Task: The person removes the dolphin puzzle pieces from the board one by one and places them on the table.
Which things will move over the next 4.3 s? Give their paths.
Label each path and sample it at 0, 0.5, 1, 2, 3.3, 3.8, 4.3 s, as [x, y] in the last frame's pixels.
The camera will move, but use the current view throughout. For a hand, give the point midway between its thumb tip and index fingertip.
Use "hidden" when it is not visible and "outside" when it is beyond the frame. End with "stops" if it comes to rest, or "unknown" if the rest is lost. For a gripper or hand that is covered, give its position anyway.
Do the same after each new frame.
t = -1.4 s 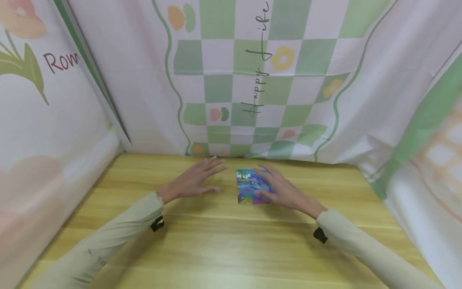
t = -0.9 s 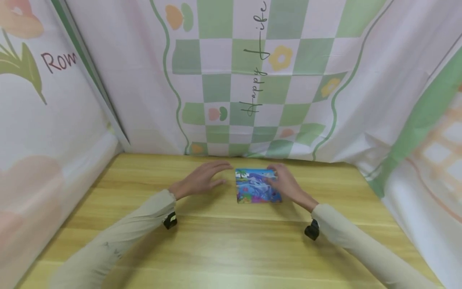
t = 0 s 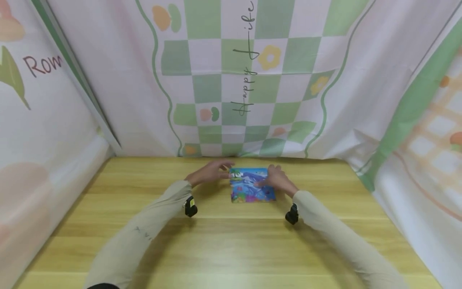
palm tree puzzle piece: [237, 173] [238, 174] [239, 174] [238, 173] [226, 173] [220, 174] [219, 175]
left hand: [243, 170] [247, 176] [246, 178] [247, 176] [232, 168] [224, 172] [225, 173]

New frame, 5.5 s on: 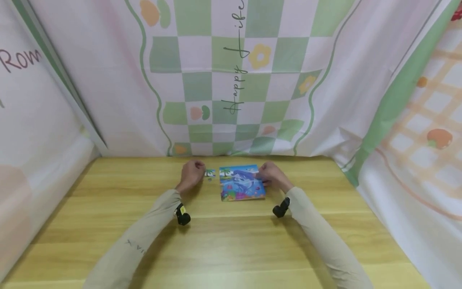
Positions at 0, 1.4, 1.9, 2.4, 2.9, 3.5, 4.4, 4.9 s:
dolphin back puzzle piece: [239, 170] [239, 170] [238, 171] [238, 170] [236, 171] [232, 166] [195, 170] [195, 172]
left hand: [213, 167] [245, 174] [244, 174] [245, 174] [241, 170] [235, 165] [199, 168] [199, 171]

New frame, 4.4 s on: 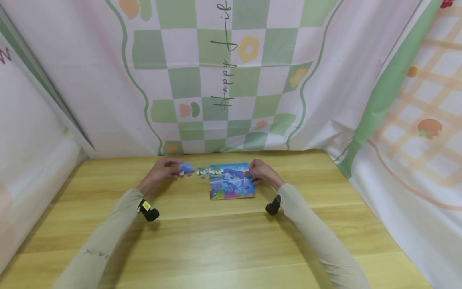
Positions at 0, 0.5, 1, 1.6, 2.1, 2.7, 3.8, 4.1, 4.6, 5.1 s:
left hand: [191, 166] [191, 170] [192, 171] [193, 171] [192, 171] [192, 169] [230, 165] [241, 172] [246, 173] [244, 169]

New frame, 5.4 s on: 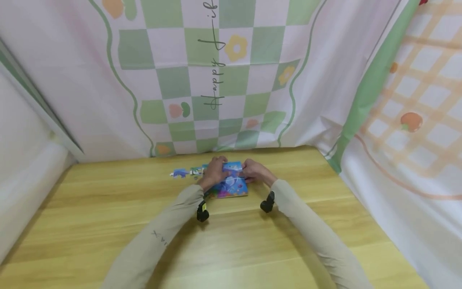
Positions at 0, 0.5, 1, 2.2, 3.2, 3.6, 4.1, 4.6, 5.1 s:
blue sky corner puzzle piece: [234, 167] [235, 166] [234, 167] [224, 158] [172, 168] [158, 175] stops
left hand: [238, 168] [240, 169] [240, 167] [231, 158] [178, 165] [165, 172] [167, 173] stops

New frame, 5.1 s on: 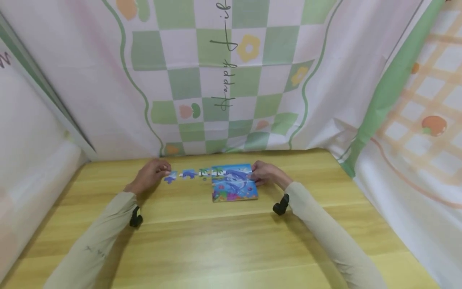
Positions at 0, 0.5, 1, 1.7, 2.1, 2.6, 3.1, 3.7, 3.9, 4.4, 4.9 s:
left hand: [179, 172] [179, 171] [178, 173] [180, 162] [200, 159] [228, 169] [231, 183] [231, 184] [231, 185] [232, 181] [231, 180]

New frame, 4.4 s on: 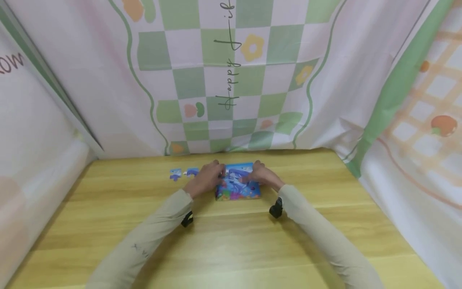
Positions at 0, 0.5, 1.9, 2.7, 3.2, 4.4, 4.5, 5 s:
blue and yellow edge puzzle piece: [222, 181] [221, 180] [207, 185] [207, 185] [208, 184] [208, 184] [208, 184] hidden
left hand: [235, 179] [234, 179] [214, 180] [213, 185] [215, 185] [219, 171] [223, 171] [241, 174]
right hand: [259, 170] [259, 171] [263, 174] [262, 173] [265, 173] [268, 173] stops

